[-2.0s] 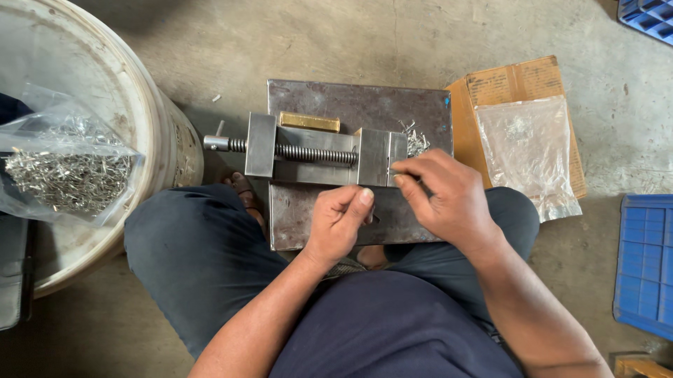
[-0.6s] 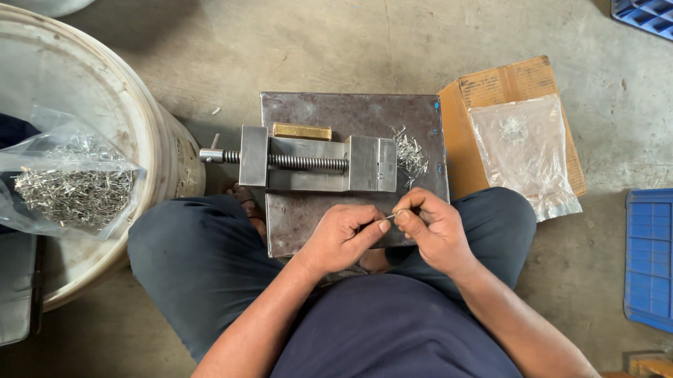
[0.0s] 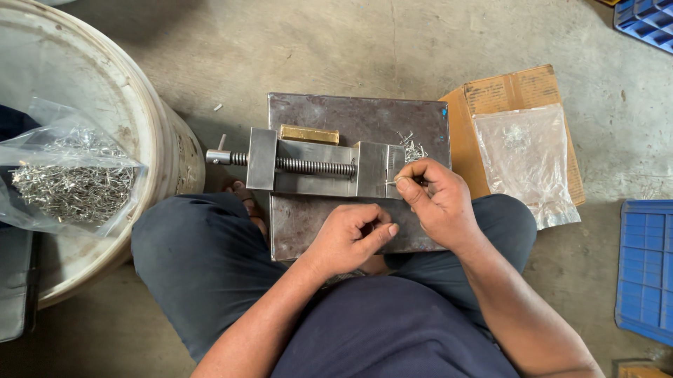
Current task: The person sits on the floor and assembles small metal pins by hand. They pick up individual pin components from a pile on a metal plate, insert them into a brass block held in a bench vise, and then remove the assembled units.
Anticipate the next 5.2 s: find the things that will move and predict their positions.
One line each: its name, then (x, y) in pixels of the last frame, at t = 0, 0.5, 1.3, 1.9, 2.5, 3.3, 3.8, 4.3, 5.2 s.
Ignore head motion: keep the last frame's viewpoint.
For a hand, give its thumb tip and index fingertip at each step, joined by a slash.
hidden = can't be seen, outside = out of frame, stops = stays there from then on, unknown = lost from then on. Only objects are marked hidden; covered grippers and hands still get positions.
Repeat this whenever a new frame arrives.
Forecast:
small metal pin: hidden hidden hidden hidden (416, 193) (404, 225) (397, 180) hidden hidden
left hand: (395, 230)/(383, 232) (395, 231)/(384, 232) (395, 229)/(384, 231) (396, 223)/(391, 223) (402, 225)/(395, 222) (400, 227)/(396, 235) (400, 234)/(393, 230) (394, 223)/(387, 222) (401, 227)/(396, 219)
right hand: (400, 183)/(402, 182) (400, 182)/(401, 182) (410, 181)/(409, 171) (428, 191)/(431, 182) (419, 196)/(422, 192) (409, 226)/(412, 221) (403, 182)/(406, 174) (427, 175)/(426, 167) (419, 197)/(420, 190)

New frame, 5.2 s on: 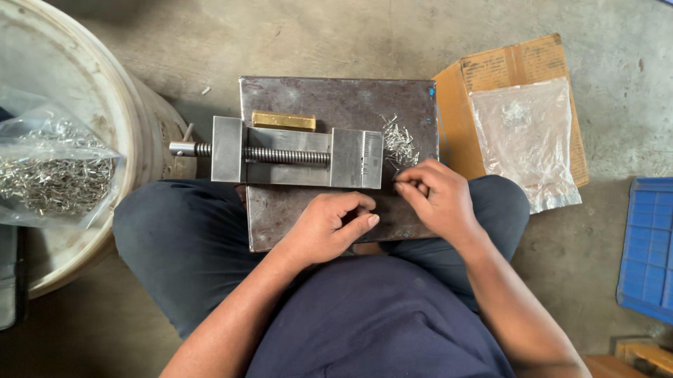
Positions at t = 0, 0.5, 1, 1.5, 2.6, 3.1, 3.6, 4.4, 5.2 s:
small metal pin: (395, 181) (376, 210) (367, 174) (362, 172) hidden hidden hidden hidden hidden
small metal pin: hidden hidden hidden hidden hidden (395, 171) (389, 196) (381, 212) (373, 207)
small metal pin: hidden hidden hidden hidden hidden hidden (389, 205) (378, 213) (369, 208)
left hand: (376, 219)/(372, 210) (371, 220)/(374, 216) (369, 225)/(368, 210) (369, 225)/(368, 213) (371, 228)/(372, 216) (370, 218)/(368, 208) (382, 231)/(375, 197) (377, 221)/(367, 219) (368, 215)/(367, 214)
right hand: (400, 186)/(401, 178) (387, 212)/(387, 201) (379, 175)/(384, 168) (371, 174)/(374, 167) (392, 170)/(390, 160) (402, 177)/(405, 168) (395, 200)/(399, 196) (387, 214)/(386, 205) (380, 209)/(381, 200)

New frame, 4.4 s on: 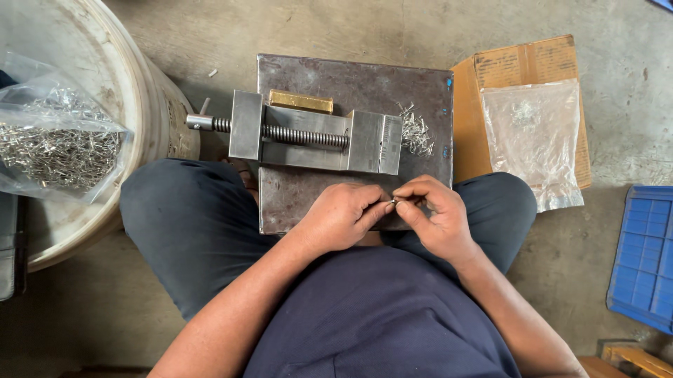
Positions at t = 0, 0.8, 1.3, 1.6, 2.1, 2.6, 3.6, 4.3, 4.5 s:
small metal pin: (394, 202) (387, 195) (393, 203) (394, 164) (385, 152) hidden hidden hidden hidden
small metal pin: (391, 203) (384, 197) (385, 206) (388, 201) (388, 200) (383, 198) (381, 165) hidden hidden
left hand: (391, 210)/(380, 207) (383, 203)/(380, 203) (386, 213)/(383, 208) (385, 209)/(380, 209) (384, 208)/(381, 212) (380, 204)/(380, 213) (382, 208)/(379, 207) (378, 204)/(374, 203) (379, 204)/(375, 203)
right hand: (400, 204)/(399, 194) (395, 198)/(396, 189) (400, 202)/(403, 198) (408, 164)/(410, 159) (391, 152)/(393, 148) (404, 181)/(405, 172) (390, 167)/(392, 161) (440, 140)/(435, 129) (435, 161)/(433, 149)

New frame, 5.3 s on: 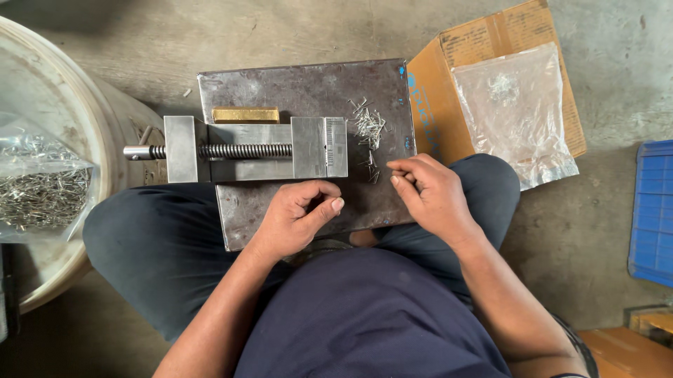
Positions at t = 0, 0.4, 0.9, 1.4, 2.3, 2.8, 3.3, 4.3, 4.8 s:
small metal pin: (375, 176) (375, 183) (374, 180) (351, 211) (334, 170) (334, 168) (335, 169) hidden hidden
small metal pin: hidden hidden hidden hidden hidden hidden hidden (373, 181) (364, 202)
left hand: (341, 203)/(338, 201) (340, 204)/(339, 200) (344, 207)/(342, 202) (346, 220)/(342, 220) (341, 217)/(338, 213) (344, 219)/(342, 213) (344, 220)/(342, 213) (343, 216)/(341, 210) (352, 225)/(348, 207)
right hand: (395, 178)/(393, 165) (380, 191)/(380, 183) (376, 189)/(381, 188) (353, 203)/(349, 204) (338, 169)/(343, 163) (338, 168)/(342, 162) (338, 170)/(343, 164) (377, 186)/(384, 180) (369, 196)/(376, 194)

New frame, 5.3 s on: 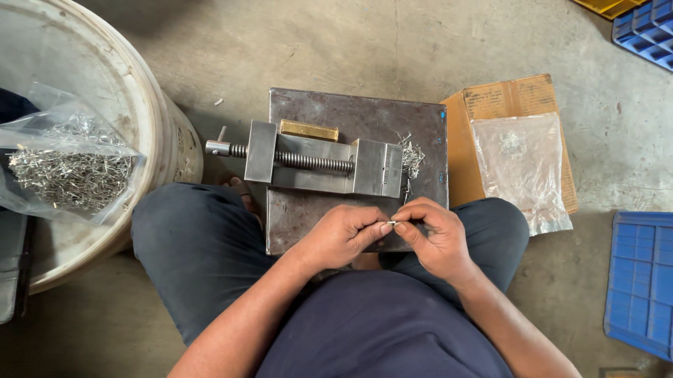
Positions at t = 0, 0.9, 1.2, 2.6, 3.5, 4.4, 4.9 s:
small metal pin: hidden hidden hidden (409, 211) (390, 188) hidden hidden
left hand: (389, 229)/(387, 229) (391, 233)/(388, 222) (390, 232)/(387, 223) (393, 230)/(389, 218) stops
right hand: (397, 226)/(399, 220) (410, 186)/(410, 175) (429, 192)/(429, 185) (415, 208)/(420, 204) (399, 188)/(403, 182) (422, 196)/(423, 187) (420, 204)/(422, 203)

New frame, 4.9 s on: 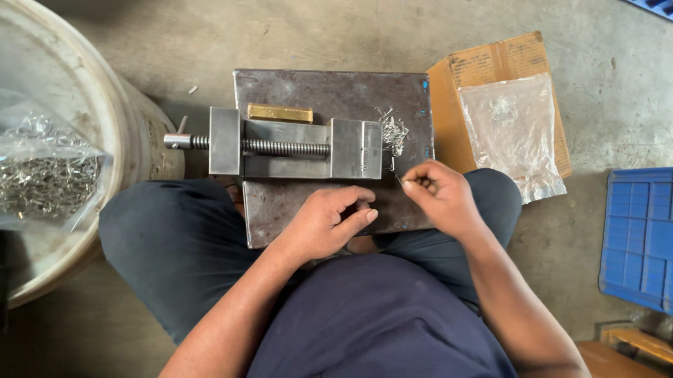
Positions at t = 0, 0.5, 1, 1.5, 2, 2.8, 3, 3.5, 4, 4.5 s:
small metal pin: (400, 181) (378, 203) (373, 171) (369, 166) (365, 166) hidden hidden hidden hidden hidden
small metal pin: hidden hidden hidden hidden hidden hidden (392, 173) (391, 199) (373, 201) (365, 176)
left hand: (375, 215)/(374, 199) (369, 206)/(367, 209) (371, 215)/(367, 209) (371, 218)/(368, 208) (372, 217)/(369, 208) (368, 213)/(366, 203) (369, 213)/(367, 204) (373, 215)/(374, 190) (369, 209)/(367, 211) (370, 213)/(370, 198)
right hand: (405, 183)/(407, 181) (385, 204)/(383, 195) (383, 169)/(388, 164) (377, 166)/(379, 160) (373, 169)/(374, 160) (405, 178)/(405, 172) (400, 180)/(398, 172) (397, 199)/(395, 201) (380, 200)/(384, 195) (372, 177)/(374, 170)

